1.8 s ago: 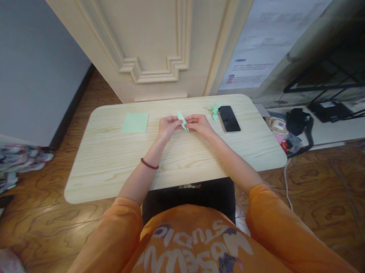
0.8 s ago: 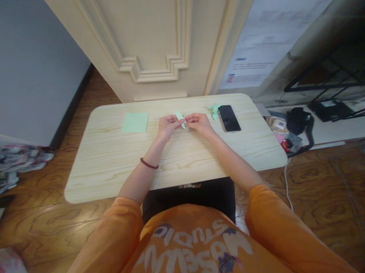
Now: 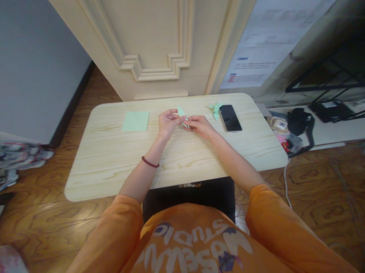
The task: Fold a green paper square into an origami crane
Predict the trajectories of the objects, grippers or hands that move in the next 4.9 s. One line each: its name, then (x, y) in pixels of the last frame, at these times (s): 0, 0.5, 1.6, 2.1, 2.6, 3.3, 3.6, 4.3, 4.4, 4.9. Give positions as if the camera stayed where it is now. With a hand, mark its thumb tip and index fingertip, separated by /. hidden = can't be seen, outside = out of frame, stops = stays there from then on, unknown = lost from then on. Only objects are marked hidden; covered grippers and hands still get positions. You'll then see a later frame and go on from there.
left hand: (188, 116)/(180, 112) (186, 116)/(178, 112) (180, 112)/(172, 111) (184, 114)/(177, 111) (191, 125)/(182, 116) (190, 123)/(183, 116) (190, 122)/(183, 116) (184, 121)/(183, 116) (184, 119)/(184, 115) (185, 118)/(182, 114)
right hand: (182, 123)/(185, 124) (181, 124)/(186, 127) (183, 123)/(185, 126) (180, 118)/(189, 130) (184, 119)/(188, 118) (184, 121)/(188, 117) (185, 119)/(188, 117) (188, 121)/(186, 120) (188, 121)/(187, 121) (188, 115)/(188, 116)

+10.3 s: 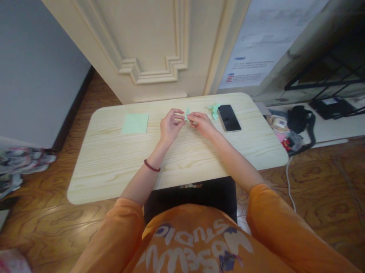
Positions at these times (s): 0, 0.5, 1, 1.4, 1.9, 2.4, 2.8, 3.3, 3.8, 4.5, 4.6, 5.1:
left hand: (187, 121)/(182, 114) (189, 119)/(180, 111) (186, 118)/(178, 111) (183, 114)/(175, 112) (184, 114)/(178, 112) (186, 116)/(181, 116) (187, 119)/(185, 118) (186, 122)/(187, 121) (185, 122)/(189, 122) (189, 122)/(187, 122) (189, 121)/(185, 123) (189, 122)/(179, 119)
right hand: (185, 117)/(189, 120) (186, 118)/(190, 116) (185, 119)/(189, 117) (184, 122)/(185, 113) (183, 120)/(185, 113) (186, 115)/(189, 113) (187, 116)/(191, 113) (186, 116)/(190, 116) (186, 116)/(190, 117) (186, 118)/(191, 117) (186, 118)/(190, 117) (186, 118)/(188, 118)

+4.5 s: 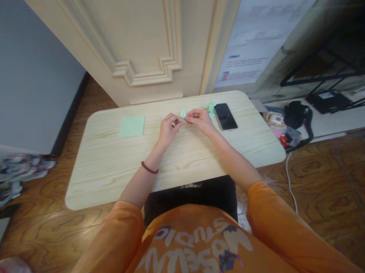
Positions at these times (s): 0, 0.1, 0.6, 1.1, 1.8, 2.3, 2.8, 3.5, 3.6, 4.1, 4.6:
partly folded green paper crane: (182, 115) (182, 115) (181, 117) (181, 118) (181, 116) (181, 117) (181, 122) (177, 122) (177, 121) (179, 115) (180, 117)
left hand: (185, 122)/(183, 122) (185, 122)/(181, 123) (185, 122)/(176, 120) (184, 121)/(179, 119) (182, 118)/(178, 117) (182, 117)/(180, 118) (183, 118)/(179, 118) (177, 114)/(175, 116) (173, 111)/(173, 114) (181, 117)/(178, 117) (184, 120)/(176, 120)
right hand: (181, 118)/(187, 118) (181, 119)/(186, 118) (182, 118)/(184, 118) (181, 118)/(184, 119) (179, 121)/(183, 119) (179, 121)/(184, 120) (177, 122)/(183, 123) (175, 128)/(182, 129) (175, 127)/(182, 129) (179, 119)/(183, 119) (184, 117)/(184, 117)

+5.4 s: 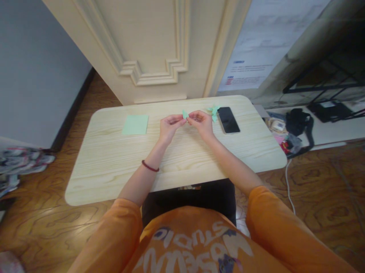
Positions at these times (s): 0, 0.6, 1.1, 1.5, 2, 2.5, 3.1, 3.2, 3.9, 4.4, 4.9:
partly folded green paper crane: (185, 115) (187, 114) (182, 117) (184, 118) (185, 116) (185, 117) (182, 120) (182, 121) (181, 123) (183, 118) (187, 120)
left hand: (188, 121)/(184, 117) (186, 119)/(183, 115) (186, 122)/(180, 118) (188, 123)/(182, 115) (187, 120)/(183, 118) (187, 120)/(184, 118) (186, 118)/(181, 120) (186, 118)/(181, 120) (183, 115)/(179, 120) (186, 119)/(182, 120) (187, 121)/(186, 121)
right hand: (185, 118)/(189, 116) (187, 117)/(189, 116) (182, 120)/(185, 120) (183, 120)/(186, 120) (186, 119)/(188, 118) (185, 121)/(187, 120) (184, 124)/(185, 123) (183, 124)/(185, 123) (182, 126)/(184, 125) (185, 119)/(187, 119) (188, 118)/(188, 116)

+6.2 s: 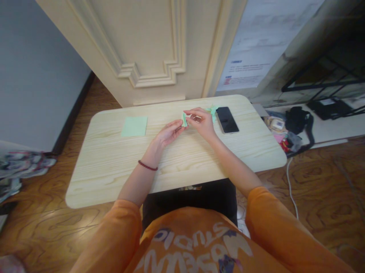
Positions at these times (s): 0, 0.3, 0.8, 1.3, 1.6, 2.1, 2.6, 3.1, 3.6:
right hand: (185, 118)/(183, 112) (185, 118)/(183, 114) (187, 121)/(188, 120) (188, 124)/(188, 124) (186, 121)/(186, 123) (184, 120)/(186, 120) (185, 120)/(186, 121) (184, 119)/(187, 120) (185, 117)/(188, 118)

